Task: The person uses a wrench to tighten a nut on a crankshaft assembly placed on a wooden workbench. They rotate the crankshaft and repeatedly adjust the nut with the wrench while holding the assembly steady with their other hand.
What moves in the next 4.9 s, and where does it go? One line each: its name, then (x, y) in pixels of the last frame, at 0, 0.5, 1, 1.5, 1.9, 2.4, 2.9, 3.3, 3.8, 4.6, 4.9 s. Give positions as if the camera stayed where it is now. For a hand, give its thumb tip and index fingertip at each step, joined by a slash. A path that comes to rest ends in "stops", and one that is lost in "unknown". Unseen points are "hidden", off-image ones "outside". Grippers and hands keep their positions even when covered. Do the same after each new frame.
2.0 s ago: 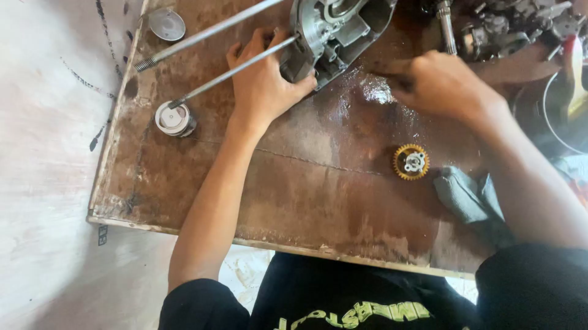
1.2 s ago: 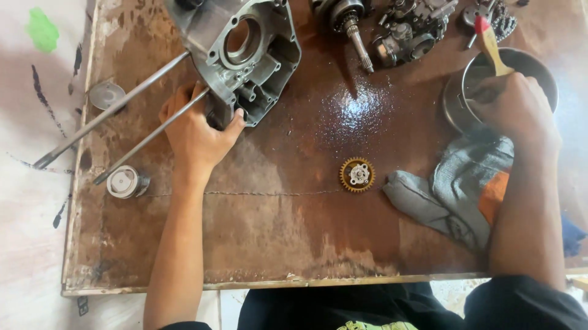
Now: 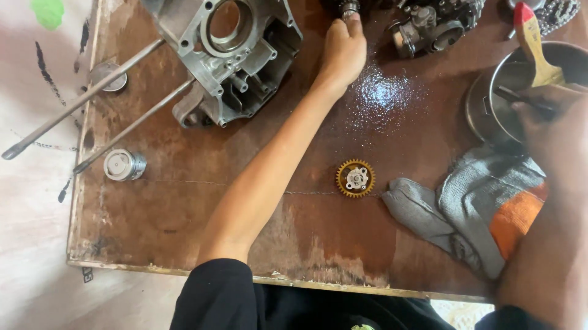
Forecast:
steel crankshaft with connecting rod: (347, 5) (341, 25) (339, 112) (340, 120) (324, 122) (318, 111) (306, 100) (306, 92) (306, 88) stops
small thin dark hand tool: (522, 100) (516, 95) (546, 71) (539, 77) (545, 76) (371, 125) hidden hidden hidden hidden hidden
left hand: (355, 12)/(355, 33) (329, 76)/(326, 89) (316, 163)/(302, 165) (365, 150)/(310, 99) (345, 155)/(303, 94) (332, 137)/(307, 90) (327, 144)/(308, 61) (331, 139)/(302, 60) (328, 140)/(301, 63) (325, 141)/(292, 64) (331, 142)/(293, 65)
right hand: (517, 106)/(521, 99) (513, 104)/(521, 95) (545, 95)/(537, 78) (539, 99)/(540, 71) (542, 100)/(549, 80) (385, 143)/(375, 119) (352, 139)/(331, 99) (350, 138)/(321, 98) (340, 143)/(321, 101) (355, 138)/(325, 94) (335, 147)/(318, 99)

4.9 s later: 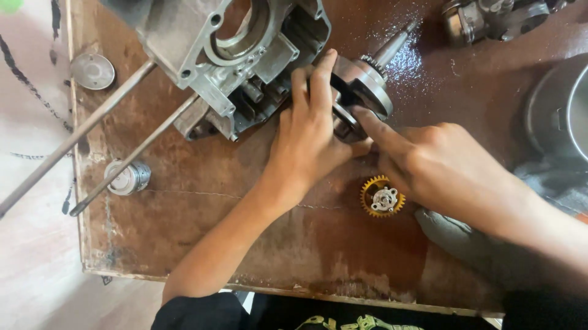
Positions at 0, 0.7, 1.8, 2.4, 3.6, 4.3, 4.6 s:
left hand: (370, 146)/(330, 48) (367, 148)/(326, 56) (366, 139)/(317, 56) (364, 132)/(315, 60) (366, 140)/(318, 53) stops
right hand: (379, 159)/(363, 98) (372, 158)/(368, 106) (395, 139)/(371, 97) (392, 143)/(371, 95) (378, 147)/(365, 96) (399, 155)/(366, 107) (387, 150)/(361, 104)

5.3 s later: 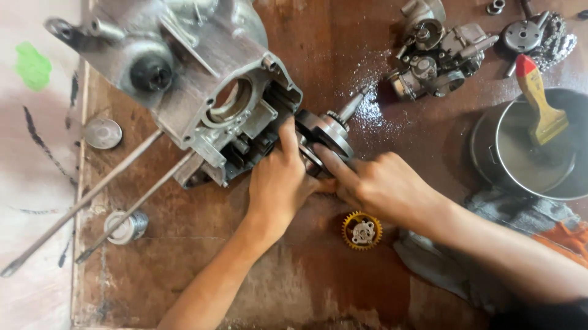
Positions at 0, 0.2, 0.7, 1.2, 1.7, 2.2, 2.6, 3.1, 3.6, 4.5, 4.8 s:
right hand: (337, 193)/(328, 148) (346, 208)/(330, 153) (351, 203)/(331, 148) (346, 191)/(323, 152) (339, 191)/(329, 156) (345, 193)/(319, 161) (343, 193)/(318, 150) (343, 196)/(324, 153) (340, 191)/(310, 148) (339, 193)/(318, 148) (342, 189)/(314, 142)

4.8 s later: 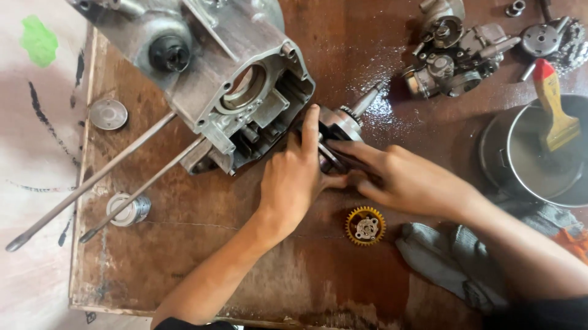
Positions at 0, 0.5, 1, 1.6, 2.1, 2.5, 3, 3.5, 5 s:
left hand: (347, 181)/(307, 104) (346, 179)/(311, 105) (344, 177)/(307, 103) (334, 176)/(310, 105) (351, 182)/(308, 104) (348, 183)/(307, 105) (348, 182)/(307, 106) (348, 179)/(304, 108) (351, 175)/(299, 106)
right hand: (355, 184)/(329, 134) (355, 176)/(339, 149) (354, 178)/(333, 145) (353, 183)/(343, 142) (379, 176)/(342, 129) (377, 174)/(342, 143) (373, 180)/(350, 135) (373, 182)/(354, 137) unknown

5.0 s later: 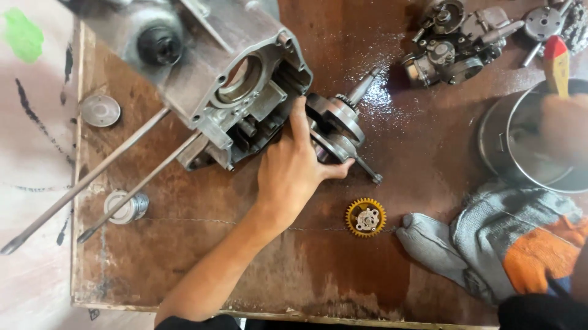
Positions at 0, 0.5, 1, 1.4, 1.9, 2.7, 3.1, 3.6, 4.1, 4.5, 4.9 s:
left hand: (350, 166)/(297, 94) (349, 177)/(299, 101) (352, 175)/(299, 106) (349, 176)/(297, 109) (352, 174)/(299, 106) (350, 171)/(299, 102) (351, 173)/(299, 109) (352, 174)/(299, 107) (349, 172)/(298, 106) (352, 175)/(297, 107) (350, 174)/(300, 112)

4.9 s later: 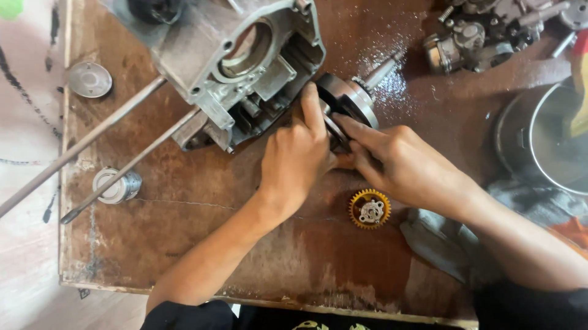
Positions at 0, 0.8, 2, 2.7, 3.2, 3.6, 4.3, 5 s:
right hand: (358, 164)/(338, 119) (364, 170)/(343, 124) (363, 164)/(348, 117) (392, 149)/(354, 105) (377, 139)/(353, 90) (368, 144)/(352, 101) (355, 153)/(340, 118) (359, 152)/(343, 118)

